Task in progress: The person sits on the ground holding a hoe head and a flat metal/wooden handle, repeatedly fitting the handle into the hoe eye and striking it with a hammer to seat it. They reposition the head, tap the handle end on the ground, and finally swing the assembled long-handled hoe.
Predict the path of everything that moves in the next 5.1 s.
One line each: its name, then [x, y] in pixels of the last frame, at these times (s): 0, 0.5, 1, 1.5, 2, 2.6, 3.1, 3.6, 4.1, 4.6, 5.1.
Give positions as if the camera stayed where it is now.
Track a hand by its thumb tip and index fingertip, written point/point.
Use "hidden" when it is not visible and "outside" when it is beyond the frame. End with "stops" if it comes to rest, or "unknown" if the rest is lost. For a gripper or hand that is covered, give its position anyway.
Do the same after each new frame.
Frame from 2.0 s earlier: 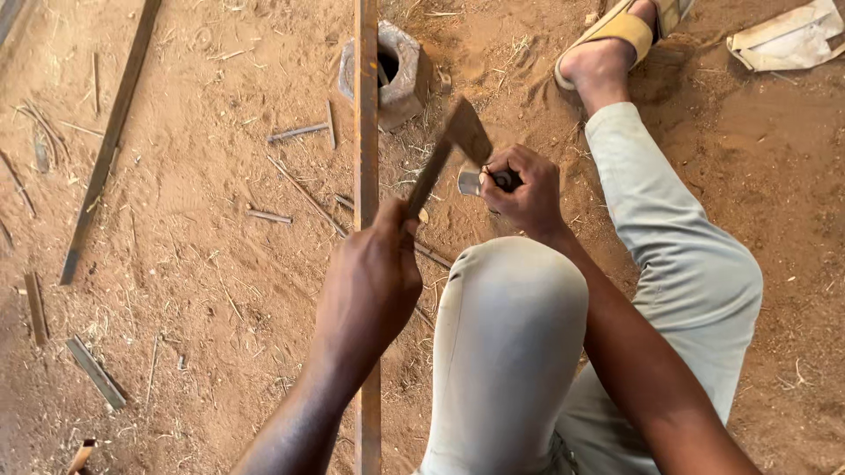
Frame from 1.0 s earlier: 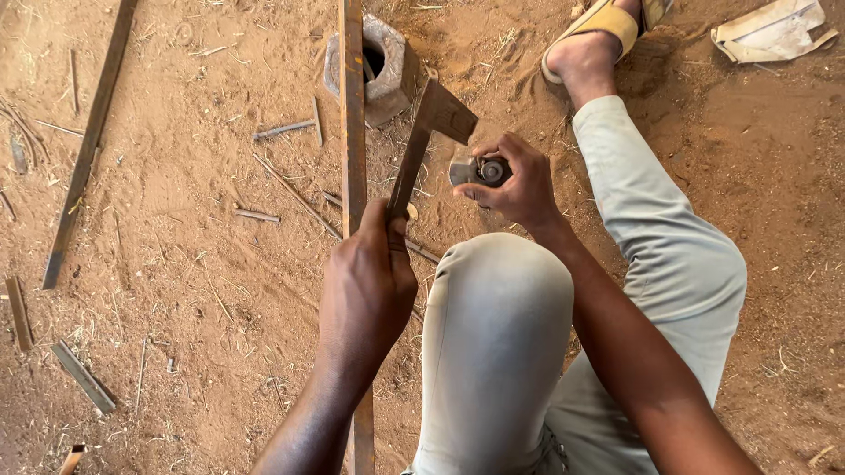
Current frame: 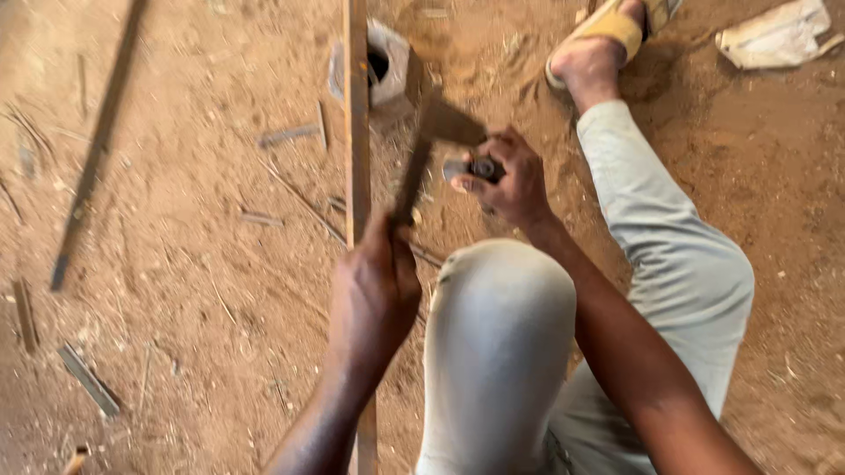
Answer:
L-shaped metal try square: [422, 145] [429, 145] [429, 138] [408, 118] [426, 142] [422, 127] [417, 132] [420, 127] [411, 119] [421, 127] [405, 119]
left hand: [401, 227]/[404, 229] [403, 220]/[404, 225] [404, 215]/[402, 211] [393, 210]/[399, 212] [398, 214]/[400, 216] [400, 213]/[400, 216] [397, 213]/[399, 213] [399, 207]/[401, 213] [397, 199]/[395, 200] [400, 203]/[399, 212] [393, 209]/[396, 210]

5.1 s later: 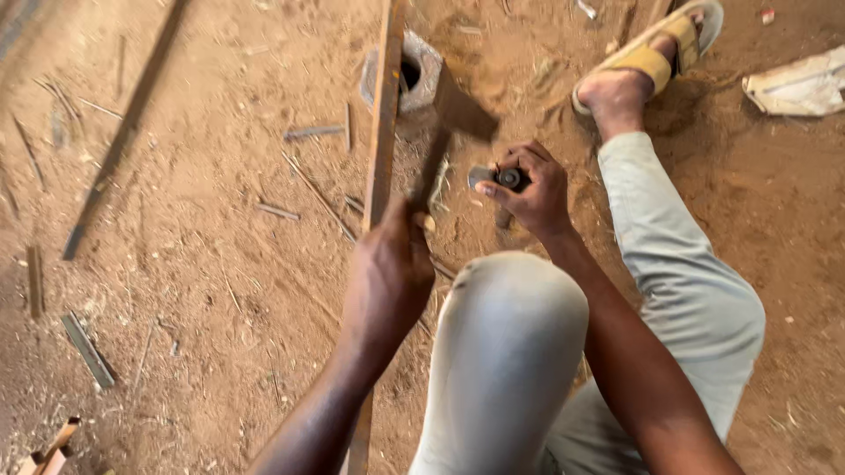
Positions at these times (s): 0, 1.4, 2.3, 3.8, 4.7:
L-shaped metal try square: [440, 136] [450, 145] [433, 125] [476, 135] [537, 81]
left hand: [418, 219]/[420, 220] [421, 218]/[422, 222] [416, 219]/[421, 224] [454, 166]/[453, 145] [494, 200]/[469, 172]
right hand: [479, 189]/[503, 172] [478, 185]/[503, 169] [483, 185]/[513, 167] [478, 179]/[494, 116] [504, 113]/[531, 52]

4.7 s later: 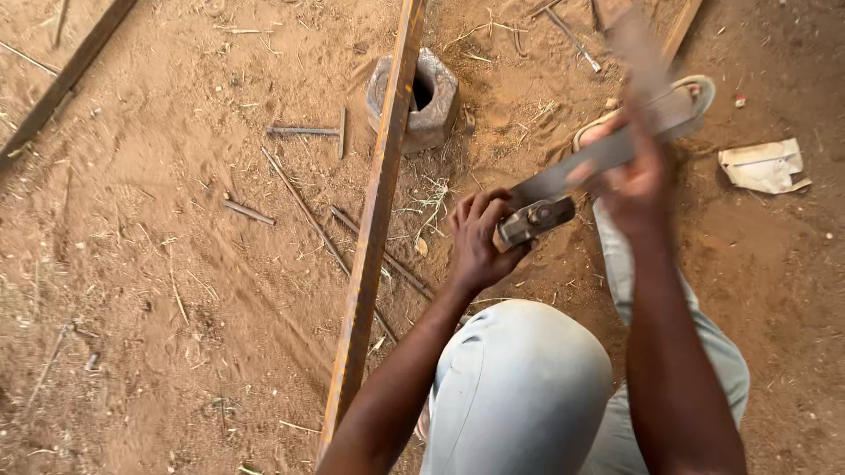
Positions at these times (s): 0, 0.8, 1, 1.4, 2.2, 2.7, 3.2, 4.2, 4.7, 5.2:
L-shaped metal try square: [621, 142] [589, 361] [580, 366] [584, 349] [621, 342] [742, 353] [718, 326] [715, 348] [749, 360] [768, 373]
small sledge hammer with wooden handle: [533, 220] [536, 213] [494, 205] [464, 203] [504, 226] [556, 236] [571, 246] stops
left hand: [528, 247]/[507, 215] [510, 233]/[522, 206] [466, 231]/[466, 211] [448, 241]/[434, 229] [522, 242]/[493, 218] [565, 253]/[534, 220] [577, 265]/[552, 226] stops
right hand: [582, 168]/[614, 111] [582, 321]/[578, 314] [585, 321]/[574, 320] [584, 313]/[577, 305] [621, 351]/[604, 332] [727, 379]/[715, 340] [701, 337]/[695, 300] [699, 367]/[702, 313] [716, 365]/[715, 327] [726, 381]/[726, 335]

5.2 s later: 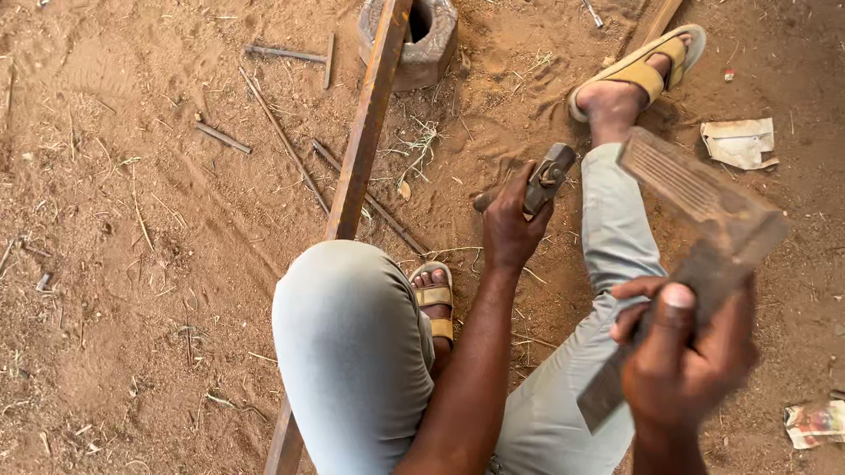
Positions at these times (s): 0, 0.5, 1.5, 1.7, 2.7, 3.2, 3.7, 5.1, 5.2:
L-shaped metal try square: [706, 274] [681, 263] [617, 251] [706, 271] [690, 280] [686, 281] [632, 263] [621, 261] [662, 272]
right hand: [670, 282]/[677, 244] [649, 268]/[663, 223] [606, 256]/[611, 217] [669, 277]/[665, 254] [659, 289]/[662, 262] [649, 280]/[630, 281] [623, 265]/[611, 265] [604, 262]/[594, 265] [638, 279]/[627, 275]

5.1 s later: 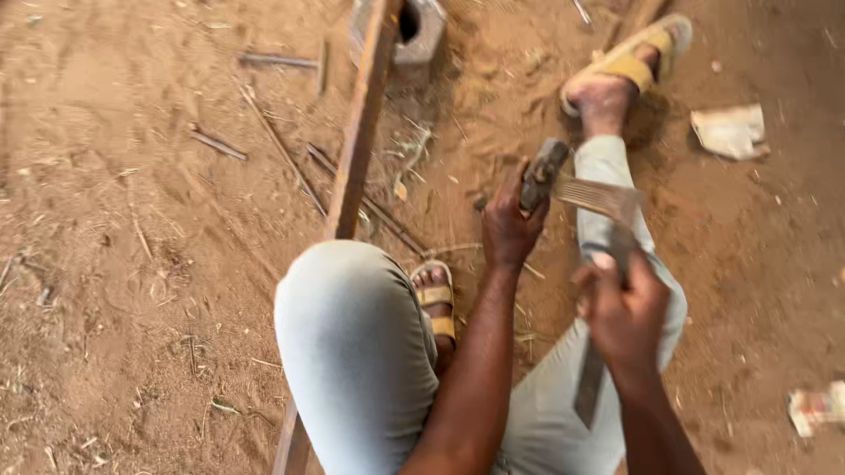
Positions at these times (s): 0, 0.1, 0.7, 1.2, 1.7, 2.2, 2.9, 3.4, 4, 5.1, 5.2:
L-shaped metal try square: [619, 251] [659, 259] [691, 263] [646, 271] [622, 250] [624, 249] [684, 269] [711, 269] [742, 286] [698, 283] [619, 250]
small sledge hammer with wooden handle: [543, 174] [541, 173] [543, 179] [537, 184] [541, 196] [544, 195] [553, 196] [552, 195] [553, 196] [551, 196] [542, 194]
left hand: [547, 196]/[524, 156] [546, 195]/[521, 156] [546, 200]/[528, 163] [548, 208]/[535, 168] [558, 219]/[549, 177] stops
right hand: [603, 252]/[593, 256] [636, 267]/[625, 264] [666, 271]/[651, 257] [629, 282]/[664, 226] [606, 259]/[635, 197] [609, 263]/[643, 203] [659, 283]/[717, 227] [681, 285]/[724, 233] [700, 290]/[754, 250] [673, 260]/[641, 274] [606, 258]/[600, 253]

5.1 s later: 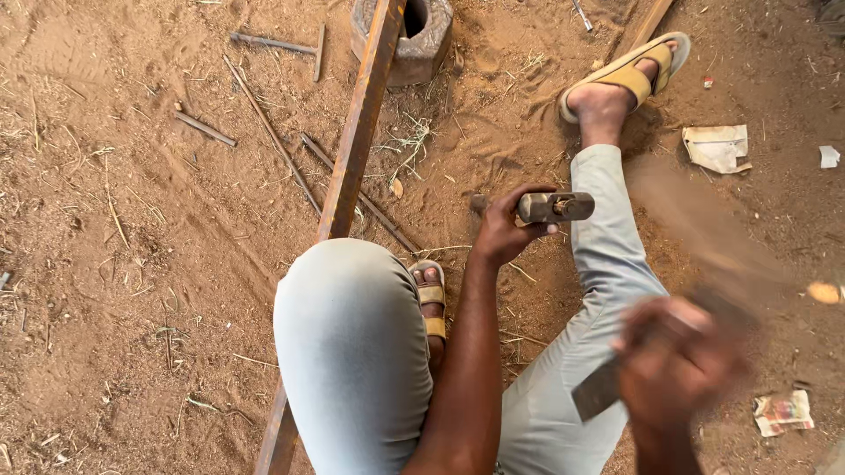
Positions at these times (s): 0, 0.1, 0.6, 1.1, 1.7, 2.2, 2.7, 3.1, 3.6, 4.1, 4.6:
L-shaped metal try square: [713, 310] [627, 269] [644, 268] [651, 273] [627, 269] [630, 267] [627, 271] [699, 288] [714, 295] [742, 318] [724, 307]
right hand: [689, 285]/[654, 296] [615, 276]/[608, 271] [611, 277]/[602, 290] [636, 268]/[625, 272] [620, 264]/[607, 280] [622, 264]/[610, 277] [615, 265]/[603, 282] [707, 262]/[665, 289] [684, 274]/[658, 296] [704, 304]/[670, 320] [685, 298]/[654, 320]

